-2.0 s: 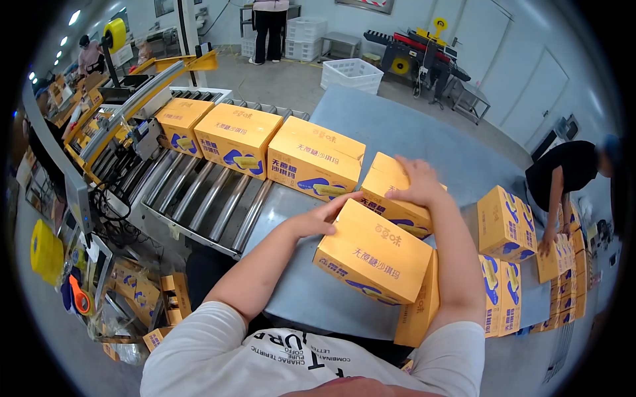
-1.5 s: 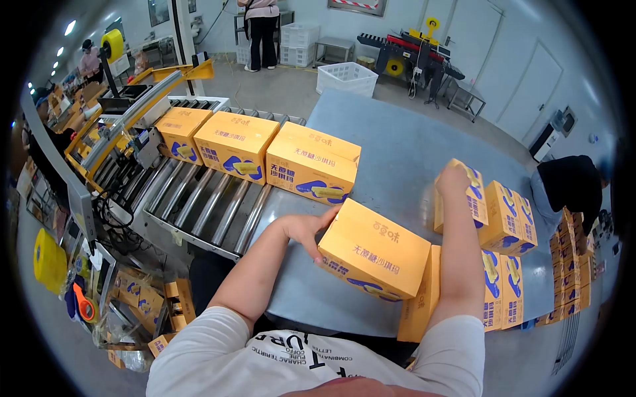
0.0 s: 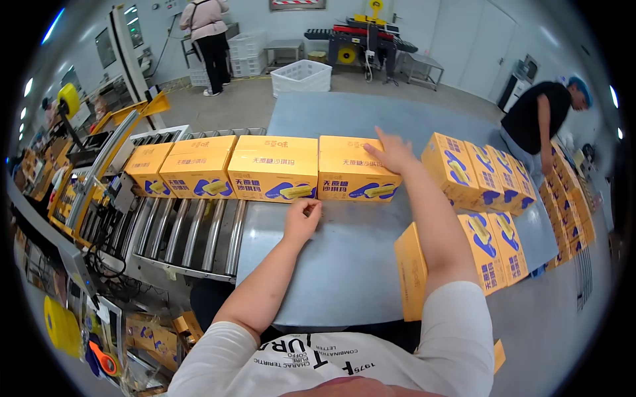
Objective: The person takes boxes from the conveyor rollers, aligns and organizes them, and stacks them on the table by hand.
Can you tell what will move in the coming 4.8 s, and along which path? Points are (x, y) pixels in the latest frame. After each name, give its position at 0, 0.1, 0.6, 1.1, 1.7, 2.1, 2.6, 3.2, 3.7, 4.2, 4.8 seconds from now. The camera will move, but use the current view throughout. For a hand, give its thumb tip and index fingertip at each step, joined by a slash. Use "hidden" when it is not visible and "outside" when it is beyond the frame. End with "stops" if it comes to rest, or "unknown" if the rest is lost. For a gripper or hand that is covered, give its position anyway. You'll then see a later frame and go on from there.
yellow snack carton: (358, 169) (367, 175) (495, 216) (497, 321) (477, 366) hidden hidden hidden hidden hidden hidden
yellow snack carton: (273, 169) (273, 169) (273, 169) (273, 169) (273, 169) (273, 169) (399, 147) (443, 176) stops
yellow snack carton: (199, 167) (199, 167) (199, 167) (199, 167) (199, 167) (199, 167) (199, 167) (356, 168) (399, 168) (480, 182) (480, 182)
yellow snack carton: (149, 169) (149, 169) (149, 169) (149, 169) (149, 169) (149, 169) (149, 169) (149, 169) (149, 169) (149, 169) (356, 177)
left hand: (320, 205)/(318, 204) (318, 204)/(318, 204) (314, 203)/(314, 203) (310, 204)/(309, 205) (311, 205)/(311, 206) (315, 204)/(314, 206) (312, 203)/(311, 206) (299, 195)/(303, 194) (280, 192)/(284, 191) (291, 194)/(294, 194) (294, 196)/(299, 195)
right hand: (364, 158)/(375, 133) (365, 176)/(369, 135) (485, 251)/(526, 197) (510, 321)/(520, 325) (457, 320)/(461, 321) (421, 177)/(424, 154) (372, 163)/(383, 118) (363, 168)/(365, 131) (380, 153)/(390, 129) (398, 143)/(405, 126) (340, 187)/(334, 141)

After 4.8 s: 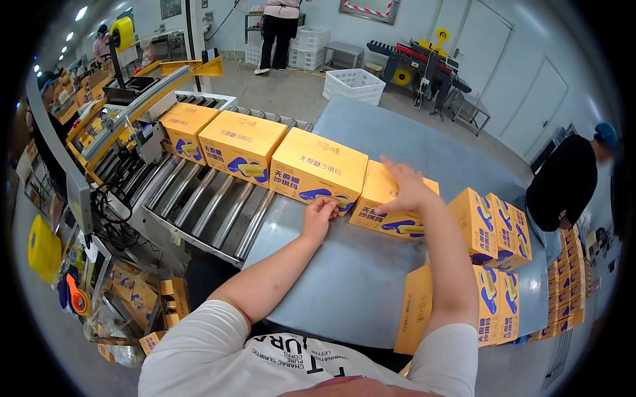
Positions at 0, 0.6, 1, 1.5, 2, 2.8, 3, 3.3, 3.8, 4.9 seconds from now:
yellow snack carton: (393, 201) (425, 199) (471, 215) (526, 248) stops
yellow snack carton: (318, 169) (318, 169) (318, 169) (394, 197) (428, 198) (511, 239) stops
yellow snack carton: (241, 145) (241, 145) (241, 145) (241, 145) (241, 145) (380, 188) (420, 193) (446, 197) (490, 224) (490, 224)
yellow snack carton: (189, 129) (189, 129) (189, 129) (189, 129) (189, 129) (189, 129) (189, 129) (189, 129) (189, 129) (401, 197)
left hand: (332, 202)/(337, 203) (332, 201)/(336, 203) (335, 203)/(339, 205) (336, 204)/(340, 207) (327, 198)/(330, 202) (336, 199)/(337, 187) (358, 231)/(361, 220) (354, 223)/(355, 220) stops
right hand: (380, 208)/(386, 161) (424, 194)/(437, 164) (454, 194)/(462, 177) (380, 204)/(388, 165) (392, 182)/(409, 155) (338, 223)/(333, 187) (352, 191)/(367, 166) (399, 187)/(412, 162) (424, 196)/(431, 175) (378, 210)/(383, 166)

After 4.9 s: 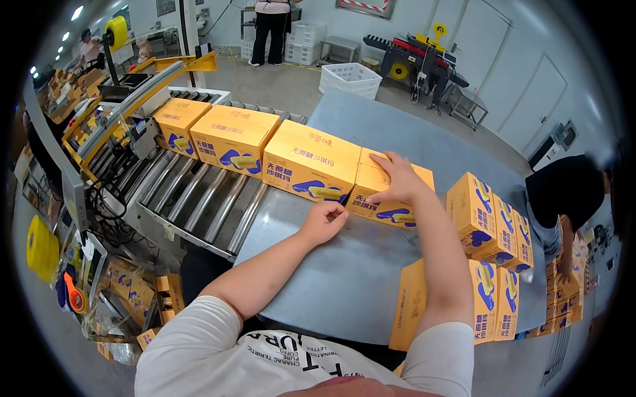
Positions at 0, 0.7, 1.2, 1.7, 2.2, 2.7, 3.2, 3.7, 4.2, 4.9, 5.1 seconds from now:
yellow snack carton: (393, 189) (445, 198) (460, 203) (460, 203) (460, 203) (460, 203) (460, 203) (460, 203) hidden hidden hidden
yellow snack carton: (311, 162) (333, 175) (378, 190) (410, 194) (460, 207) (460, 207) (460, 207) (460, 207) (460, 207) hidden hidden
yellow snack carton: (235, 139) (235, 139) (235, 139) (317, 166) (347, 179) (406, 210) (424, 223) (521, 235) stops
yellow snack carton: (182, 126) (182, 126) (182, 126) (182, 126) (182, 126) (182, 126) (182, 126) (331, 174) (394, 198) (478, 220) (492, 223)
left hand: (347, 215)/(344, 216) (300, 180)/(277, 164) (355, 246)/(369, 211) (284, 173)/(265, 163) (302, 174)/(295, 165) (360, 271)/(386, 248) (331, 201)/(332, 189) (290, 172)/(282, 171) (374, 262)/(368, 214) (344, 214)/(341, 200) (300, 176)/(285, 164)
right hand: (371, 202)/(376, 158) (439, 188)/(457, 167) (406, 147)/(411, 154) (377, 197)/(386, 191) (410, 166)/(418, 173) (406, 151)/(413, 150) (407, 187)/(394, 173) (440, 176)/(443, 157) (401, 147)/(410, 143) (442, 194)/(456, 169) (435, 185)/(449, 163)

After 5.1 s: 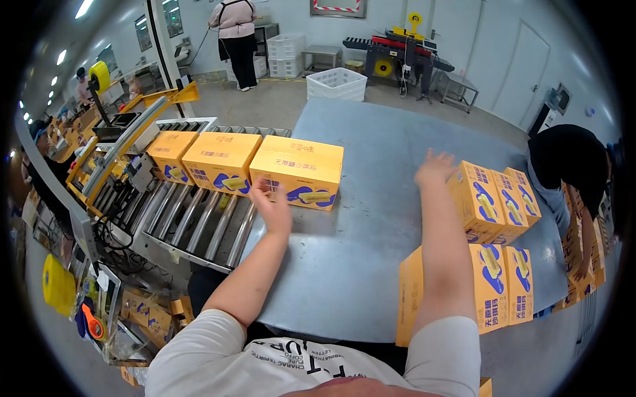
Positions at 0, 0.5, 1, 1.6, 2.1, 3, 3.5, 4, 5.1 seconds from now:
yellow snack carton: (296, 173) (310, 176) (379, 193) (443, 186) (443, 186) hidden hidden hidden hidden
yellow snack carton: (223, 162) (223, 162) (223, 162) (308, 178) (348, 186) (445, 188) (430, 187) stops
yellow snack carton: (172, 156) (172, 156) (172, 156) (172, 156) (172, 156) (172, 156) (172, 156) (172, 156) (347, 188)
left hand: (282, 186)/(266, 177) (268, 182)/(261, 182) (296, 196)/(302, 203) (265, 181)/(261, 181) (344, 232)/(325, 193) (343, 236)/(339, 237) (289, 239)/(296, 258) (222, 388)/outside (181, 316)/(187, 333)
right hand: (423, 173)/(434, 148) (392, 160)/(405, 153) (359, 183)/(380, 151) (384, 156)/(393, 148) (367, 145)/(381, 134) (413, 179)/(416, 169) (356, 170)/(362, 157) (370, 154)/(379, 143) (362, 200)/(356, 155)

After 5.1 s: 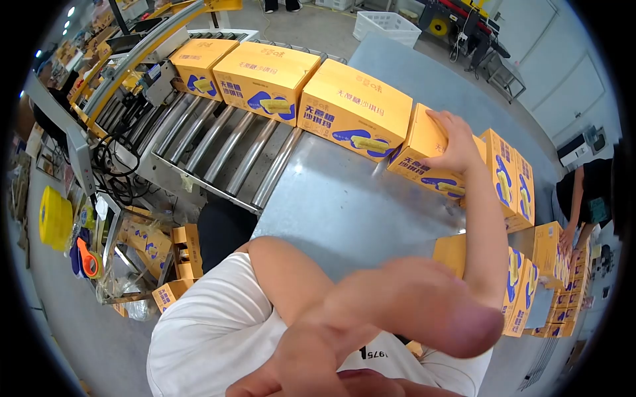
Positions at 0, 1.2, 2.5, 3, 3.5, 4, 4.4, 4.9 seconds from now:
yellow snack carton: (437, 154) (522, 192) (546, 215) (546, 215) (546, 215) (546, 215) (546, 215) hidden
yellow snack carton: (355, 109) (355, 109) (453, 151) (479, 165) (511, 197) (532, 204) stops
yellow snack carton: (266, 79) (266, 79) (266, 79) (266, 79) (266, 79) (461, 141) (492, 168) (546, 213)
right hand: (425, 163)/(430, 112) (488, 156)/(502, 151) (433, 148)/(455, 106) (429, 141)/(443, 127) (495, 152)/(500, 166) (422, 158)/(432, 111) (490, 153)/(501, 130) (452, 135)/(463, 118)

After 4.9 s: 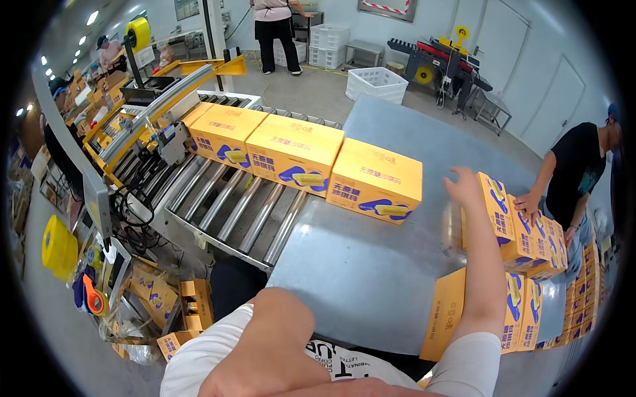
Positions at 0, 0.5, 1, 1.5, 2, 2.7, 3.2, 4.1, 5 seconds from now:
yellow snack carton: (376, 181) (424, 199) (440, 208) (498, 220) (510, 225) stops
yellow snack carton: (295, 154) (295, 154) (295, 154) (295, 154) (295, 154) (437, 203) (466, 217) (519, 232) (519, 232)
yellow snack carton: (228, 136) (228, 136) (228, 136) (228, 136) (228, 136) (228, 136) (228, 136) (433, 201) (496, 224)
right hand: (442, 184)/(451, 167) (419, 216)/(421, 169) (429, 197)/(429, 176) (490, 208)/(493, 197) (458, 179)/(461, 174) (416, 211)/(423, 165) (467, 201)/(470, 176) (415, 215)/(414, 170) (491, 207)/(493, 195)

